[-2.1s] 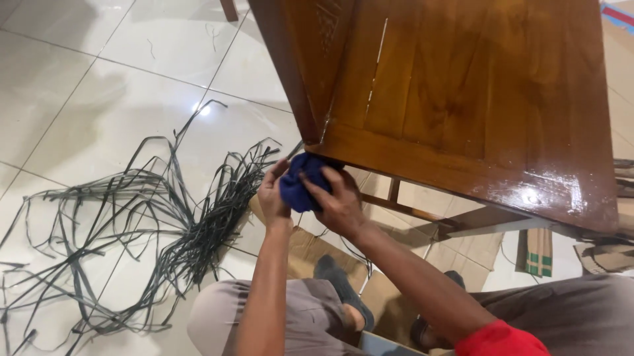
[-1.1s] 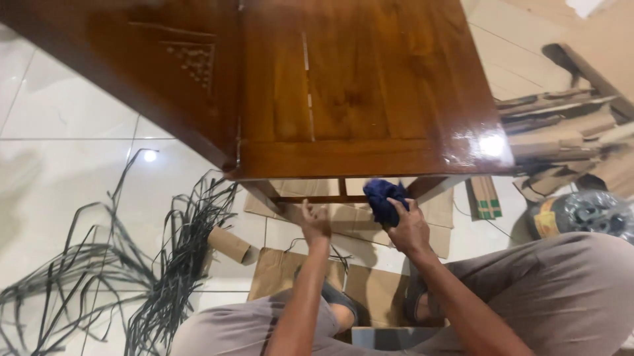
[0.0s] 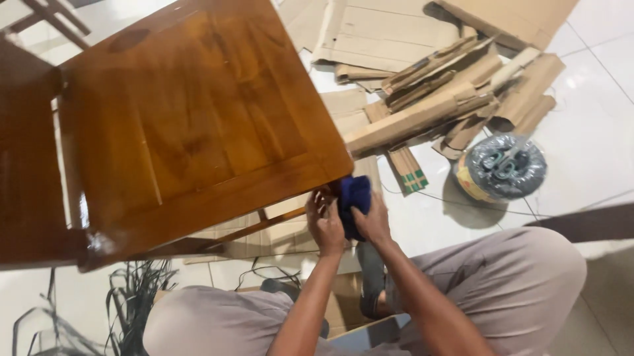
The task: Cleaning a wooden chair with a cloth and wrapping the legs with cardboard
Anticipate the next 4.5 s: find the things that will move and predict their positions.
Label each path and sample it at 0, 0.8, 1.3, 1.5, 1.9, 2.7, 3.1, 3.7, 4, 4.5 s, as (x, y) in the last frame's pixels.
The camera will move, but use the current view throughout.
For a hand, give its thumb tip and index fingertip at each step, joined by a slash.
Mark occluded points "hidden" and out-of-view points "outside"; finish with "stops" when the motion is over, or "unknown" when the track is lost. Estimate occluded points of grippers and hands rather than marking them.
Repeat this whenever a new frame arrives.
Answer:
glossy wooden chair: (173, 133) (173, 133) (173, 133) (173, 133) (173, 133) (173, 133) (163, 135) (145, 93) (148, 103) (155, 111)
blue cloth: (354, 203) (475, 178) (468, 235) (467, 236) (470, 240) hidden hidden hidden hidden hidden
left hand: (334, 200)/(319, 188) (330, 213)/(318, 208) (317, 220)/(313, 213) (312, 224)/(309, 217) (309, 231)/(306, 224) (141, 253)/(112, 286) (111, 251)/(88, 257) (91, 231)/(77, 218) (163, 210)/(145, 219) (313, 209)/(318, 208)
right hand: (354, 210)/(363, 190) (473, 194)/(473, 160) (459, 244)/(456, 211) (463, 245)/(459, 210) (468, 253)/(466, 222) (316, 152)/(319, 131) (320, 148)/(308, 139) (289, 113)/(279, 110) (296, 111)/(289, 105) (374, 136)/(375, 144)

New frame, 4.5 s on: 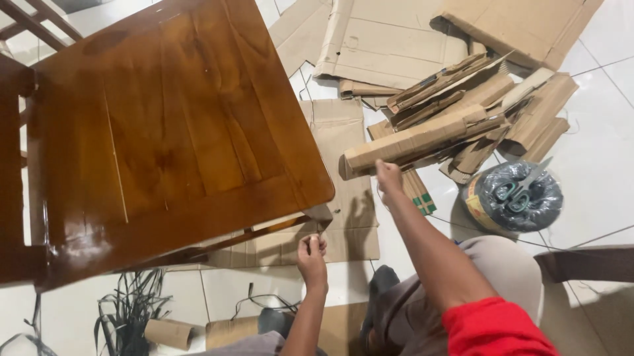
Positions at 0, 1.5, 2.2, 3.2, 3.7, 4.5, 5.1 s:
long curled cardboard piece: (414, 140) (425, 178) (384, 228) (304, 235) (303, 243) (305, 246) (308, 240)
left hand: (313, 238)/(319, 237) (316, 249)/(322, 247) (349, 268)/(335, 240) (316, 233)/(293, 230) (325, 237)/(289, 212) (323, 238)/(293, 227) (342, 226)/(310, 210)
right hand: (380, 160)/(381, 169) (415, 175)/(425, 182) (395, 241)/(387, 216) (330, 217)/(323, 188) (311, 243)/(310, 199) (309, 241)/(314, 210) (308, 239)/(316, 206)

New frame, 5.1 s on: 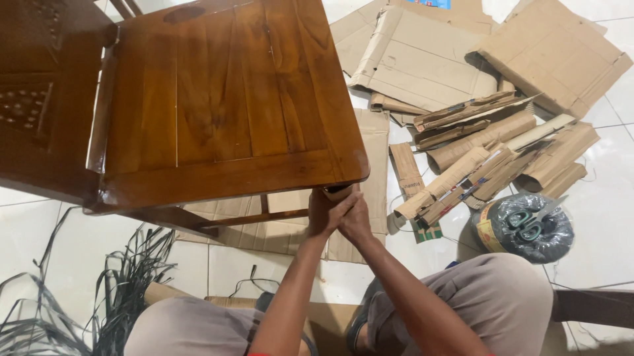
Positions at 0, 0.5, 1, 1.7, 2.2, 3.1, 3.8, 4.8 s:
long curled cardboard piece: (337, 197) (335, 200) (334, 196) (334, 199) (336, 200) (336, 199) (335, 200) (320, 188)
short black raffia string: (257, 280) (257, 280) (257, 280) (257, 280) (257, 280) (257, 280) (257, 280) (247, 253)
left hand: (365, 196)/(337, 182) (365, 194)/(337, 180) (358, 195)/(338, 175) (361, 196)/(342, 179) (362, 198)/(342, 183) (360, 198)/(342, 184) (346, 207)/(325, 174) (265, 257)/(255, 248)
right hand: (329, 210)/(341, 181) (332, 205)/(339, 189) (337, 201)/(334, 194) (343, 209)/(334, 196) (340, 210)/(339, 199) (339, 209)/(342, 195) (330, 219)/(340, 187) (376, 202)/(376, 204)

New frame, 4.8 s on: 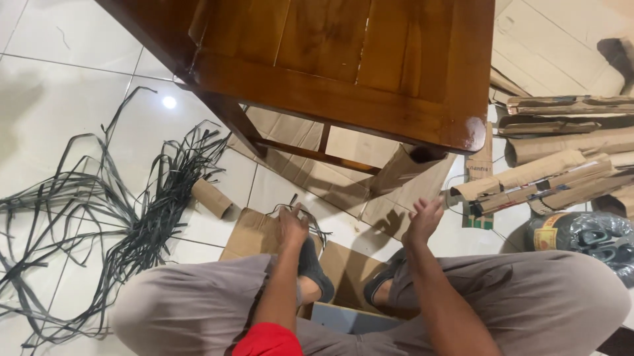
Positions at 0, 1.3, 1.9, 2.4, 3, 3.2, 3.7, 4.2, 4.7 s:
long curled cardboard piece: (404, 168) (404, 168) (404, 168) (413, 172) (419, 169) stops
short black raffia string: (295, 210) (342, 191) (405, 191) (424, 186) hidden hidden hidden (416, 166) (419, 174)
left hand: (306, 216)/(297, 205) (329, 173)/(326, 175) (394, 181)/(380, 155) (417, 179)/(400, 148) (441, 174)/(421, 145) (443, 176)/(422, 145) (426, 169)/(407, 149) (403, 164)/(403, 168) (403, 182)/(406, 182)
right hand: (442, 197)/(436, 198) (361, 203)/(361, 212) (413, 201)/(410, 203) (419, 182)/(427, 150) (420, 173)/(419, 180) (420, 176)/(422, 173) (413, 176)/(421, 166) (402, 170)/(418, 168) (408, 176)/(424, 165)

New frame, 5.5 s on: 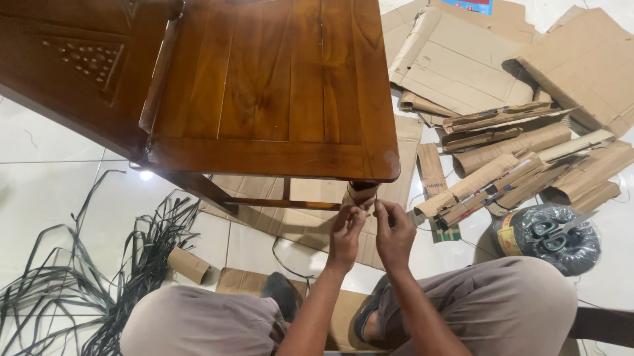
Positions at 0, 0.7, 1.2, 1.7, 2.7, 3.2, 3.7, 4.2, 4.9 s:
left hand: (364, 209)/(367, 214) (373, 214)/(368, 215) (365, 215)/(366, 216) (358, 214)/(359, 210) (360, 214)/(359, 218) (346, 196)/(356, 202) (358, 206)/(356, 207) (358, 210)/(356, 209) (360, 210)/(360, 215)
right hand: (380, 205)/(376, 202) (372, 223)/(368, 222) (359, 207)/(365, 206) (364, 205)/(367, 206) (368, 214)/(362, 208) (362, 210)/(363, 208) (366, 207)/(371, 203) (367, 210)/(362, 209) (367, 214)/(362, 210)

